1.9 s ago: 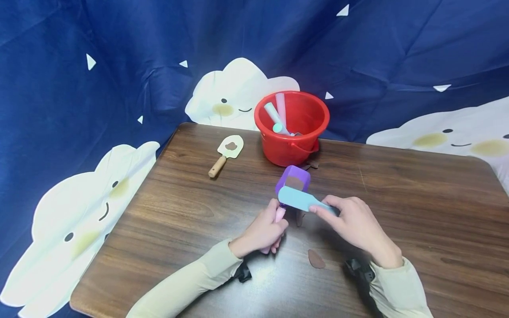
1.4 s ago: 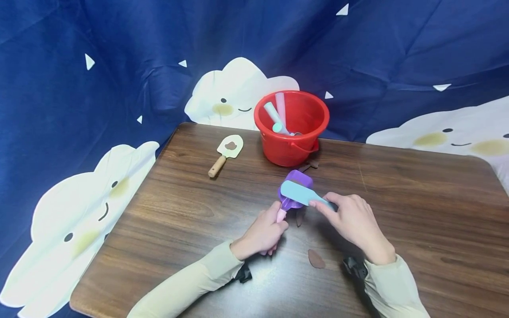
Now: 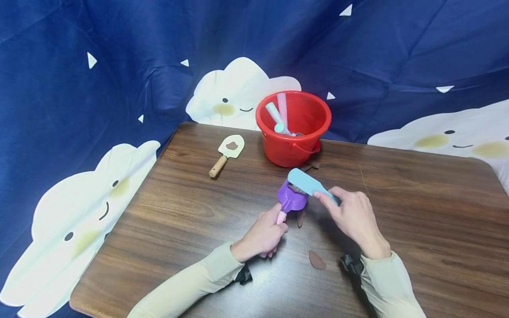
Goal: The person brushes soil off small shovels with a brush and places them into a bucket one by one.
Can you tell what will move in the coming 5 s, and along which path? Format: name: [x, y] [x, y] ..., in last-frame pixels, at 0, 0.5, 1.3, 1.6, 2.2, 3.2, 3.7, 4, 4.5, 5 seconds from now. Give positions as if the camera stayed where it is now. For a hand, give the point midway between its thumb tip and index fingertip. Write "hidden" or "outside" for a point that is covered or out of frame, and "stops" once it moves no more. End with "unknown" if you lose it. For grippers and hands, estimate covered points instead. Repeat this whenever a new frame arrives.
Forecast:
light blue brush: [312, 186] [323, 176] [325, 179] [336, 170] [305, 201] [303, 197] [320, 177] [307, 197] [325, 180] [301, 200]
right hand: [328, 197] [336, 186] [338, 192] [346, 182] [323, 212] [320, 208] [332, 190] [323, 209] [337, 193] [321, 210]

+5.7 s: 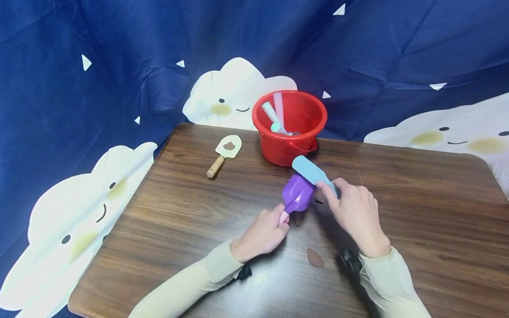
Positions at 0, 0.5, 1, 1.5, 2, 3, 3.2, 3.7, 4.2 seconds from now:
purple shovel with pink handle: [287, 211] [285, 207] [288, 211] [286, 209] [288, 213] [283, 203] stops
light blue brush: [315, 175] [303, 195] [320, 176] [301, 200] [321, 176] [315, 187] [322, 177] [302, 197] [309, 191]
right hand: [330, 186] [321, 206] [333, 187] [321, 211] [337, 188] [330, 199] [333, 191] [320, 209] [323, 202]

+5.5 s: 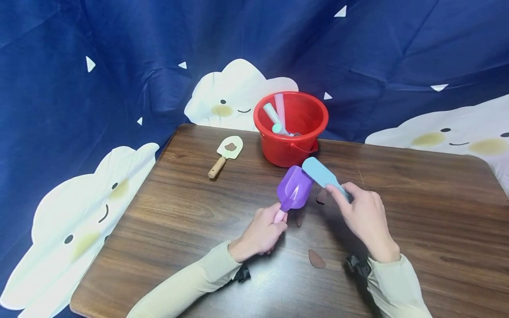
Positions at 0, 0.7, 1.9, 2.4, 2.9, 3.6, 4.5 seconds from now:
light blue brush: [324, 177] [301, 191] [307, 194] [324, 174] [300, 198] [321, 180] [327, 185]
right hand: [338, 190] [320, 201] [324, 205] [337, 187] [320, 209] [333, 193] [339, 194]

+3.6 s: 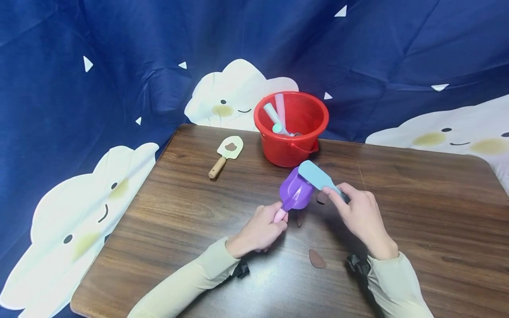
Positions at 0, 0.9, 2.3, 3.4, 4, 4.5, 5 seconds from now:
purple shovel with pink handle: [285, 209] [290, 210] [292, 139] [298, 134] [283, 123] stops
light blue brush: [321, 180] [328, 185] [346, 182] [343, 183] stops
left hand: [291, 223] [294, 226] [298, 149] [292, 136] [251, 151] [220, 163] [224, 167]
right hand: [334, 193] [339, 194] [360, 193] stops

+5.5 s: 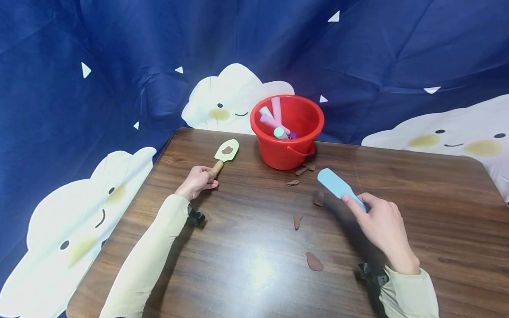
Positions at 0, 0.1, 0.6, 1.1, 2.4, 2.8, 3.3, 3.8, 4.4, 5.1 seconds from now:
light blue brush: [340, 188] [340, 188] [340, 189] [336, 191] [297, 204] [296, 203] [296, 199] [296, 194] [297, 191] [303, 184]
pale green shovel with wooden handle: [221, 161] [221, 161] [219, 167] [236, 179] [276, 209] [277, 211] [278, 214] stops
left hand: [222, 172] [222, 173] [234, 183] [252, 199] [287, 235] [289, 237] [290, 241] [291, 242] [291, 242] [292, 248]
right hand: [355, 200] [354, 200] [354, 200] [350, 201] [312, 213] [312, 213] [312, 208] [313, 205] [314, 201] [317, 195]

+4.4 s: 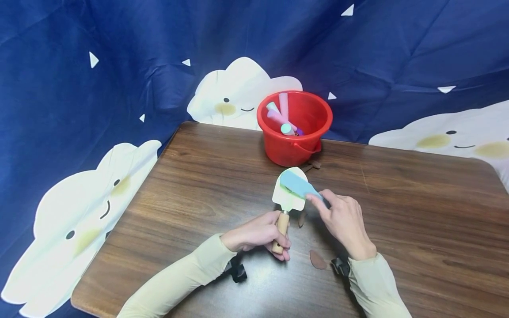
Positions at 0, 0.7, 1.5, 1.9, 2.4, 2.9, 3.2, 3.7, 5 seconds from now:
light blue brush: [303, 188] [309, 182] [302, 192] [309, 185] [307, 185] [299, 203] [304, 187] [299, 206] [296, 207]
pale green shovel with wooden handle: [285, 210] [286, 214] [283, 213] [286, 220] [283, 216] [282, 217] [282, 224] [282, 227] [280, 223]
left hand: [295, 240] [296, 246] [293, 240] [293, 249] [293, 241] [292, 242] [291, 249] stops
right hand: [320, 199] [323, 193] [318, 201] [324, 194] [323, 198] [315, 211] [318, 195] [313, 213] [311, 215]

